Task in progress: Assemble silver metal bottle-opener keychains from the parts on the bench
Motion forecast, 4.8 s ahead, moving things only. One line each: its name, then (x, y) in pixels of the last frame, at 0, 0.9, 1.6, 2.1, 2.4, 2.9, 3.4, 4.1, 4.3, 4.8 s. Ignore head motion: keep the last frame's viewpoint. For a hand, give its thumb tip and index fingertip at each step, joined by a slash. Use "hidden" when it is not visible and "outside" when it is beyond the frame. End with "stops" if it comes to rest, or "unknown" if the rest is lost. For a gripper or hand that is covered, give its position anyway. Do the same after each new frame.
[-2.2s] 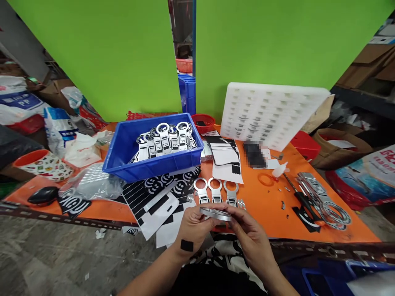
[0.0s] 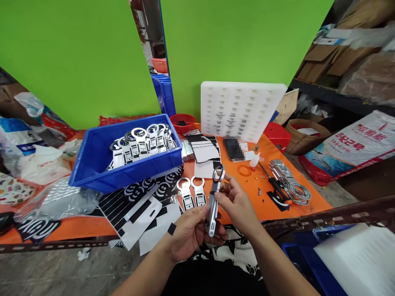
silver ring-topped metal opener: (215, 198) (200, 192) (198, 190) (195, 190) (189, 201) (187, 218) stops
left hand: (209, 202)/(217, 216) (201, 198)/(191, 210) (199, 197)/(194, 208) (198, 197)/(196, 207) (186, 207)/(188, 218) (184, 228)/(185, 233) stops
right hand: (216, 191)/(216, 173) (180, 233)/(174, 234) (177, 229)/(173, 230) (174, 238)/(169, 244) (204, 208)/(205, 214) (193, 216)/(193, 223) (195, 217)/(194, 221) (196, 221)/(194, 222) (196, 220)/(194, 221) (191, 218)/(193, 218)

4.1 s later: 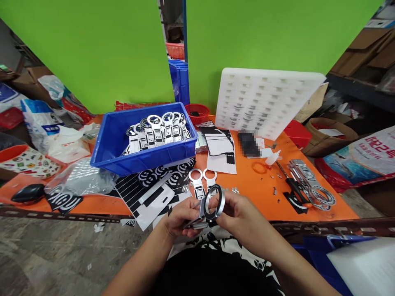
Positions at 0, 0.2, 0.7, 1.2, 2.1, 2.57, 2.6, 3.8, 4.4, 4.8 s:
silver ring-topped metal opener: (207, 209) (207, 208) (206, 208) (207, 212) (213, 196) (210, 192) (209, 191) (214, 191) stops
left hand: (201, 216)/(197, 222) (200, 216)/(198, 222) (199, 217)/(200, 222) (199, 217)/(204, 226) (207, 190)/(213, 207) (206, 186)/(213, 201) (206, 186)/(211, 200) (212, 184)/(224, 188) (212, 185)/(222, 188) (211, 183)/(226, 188)
right hand: (213, 212)/(211, 213) (213, 211)/(211, 212) (210, 208)/(210, 209) (208, 214)/(210, 218) (212, 193)/(213, 208) (214, 186)/(216, 196) (215, 186)/(216, 195) (231, 191)/(230, 188) (230, 190)/(231, 192) (223, 206)/(223, 208)

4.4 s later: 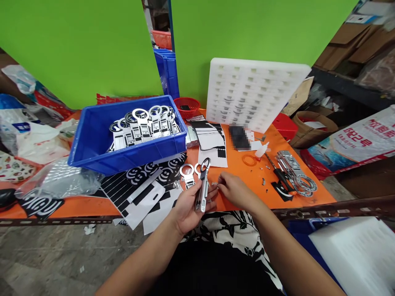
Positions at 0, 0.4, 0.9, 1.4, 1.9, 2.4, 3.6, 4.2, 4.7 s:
right hand: (220, 184)/(221, 186) (212, 200)/(212, 202) (206, 205)/(209, 213) (205, 205)/(208, 213) (205, 204)/(203, 206) (204, 203)/(199, 205) (214, 209)/(205, 194) (201, 217)/(195, 201) (229, 183)/(226, 184)

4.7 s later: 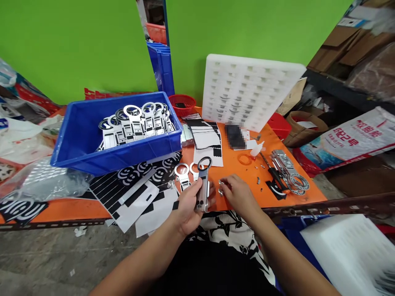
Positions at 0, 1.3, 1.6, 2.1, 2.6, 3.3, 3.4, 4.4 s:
silver ring-topped metal opener: hidden (207, 180) (207, 184) (205, 187) stops
right hand: (225, 183)/(222, 183) (237, 181)/(237, 180) (225, 196)/(222, 200) (206, 205)/(205, 211) (207, 204)/(203, 204) stops

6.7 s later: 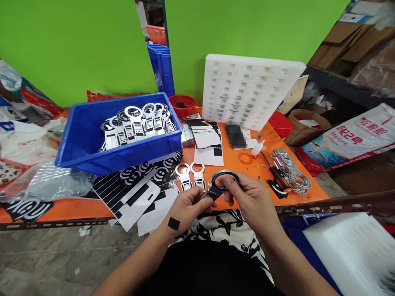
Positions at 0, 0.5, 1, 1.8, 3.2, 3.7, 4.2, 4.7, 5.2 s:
silver ring-topped metal opener: (216, 187) (210, 213) (210, 203) (215, 199) (222, 191) (218, 196) (173, 161) (140, 127) hidden
left hand: (214, 199)/(214, 200) (213, 202)/(214, 201) (213, 204)/(213, 207) (214, 196)/(221, 207) (209, 203)/(213, 197) (206, 212)/(207, 195) (176, 184)/(178, 178) (145, 136)/(142, 125) (148, 138)/(147, 131)
right hand: (223, 176)/(217, 181) (213, 267)/(210, 216) (222, 223)/(222, 190) (221, 184)/(219, 180) (241, 182)/(237, 177) (238, 181)/(232, 181) (176, 167)/(174, 156) (141, 118)/(144, 114) (187, 132)/(185, 135)

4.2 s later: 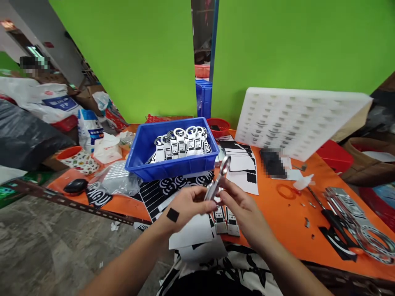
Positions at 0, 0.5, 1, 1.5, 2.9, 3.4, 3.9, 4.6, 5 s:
silver ring-topped metal opener: (217, 181) (186, 145) hidden hidden hidden hidden hidden hidden hidden
silver ring-topped metal opener: (231, 220) (231, 220) (231, 220) (238, 206) (271, 238) (279, 237) (257, 219) (252, 218) (240, 213)
left hand: (218, 203)/(217, 197) (190, 153)/(189, 143) (192, 155)/(191, 149) (222, 206)/(226, 205) (249, 236)/(248, 242) (257, 236)/(251, 237) (249, 219)/(240, 223) (249, 221)/(235, 225) (238, 215)/(235, 221)
right hand: (221, 188)/(217, 176) (188, 138)/(190, 134) (228, 154)/(225, 156) (231, 209)/(234, 202) (263, 236)/(252, 213) (269, 247)/(256, 207) (236, 252)/(227, 240) (221, 243)/(220, 248) (238, 275)/(238, 286)

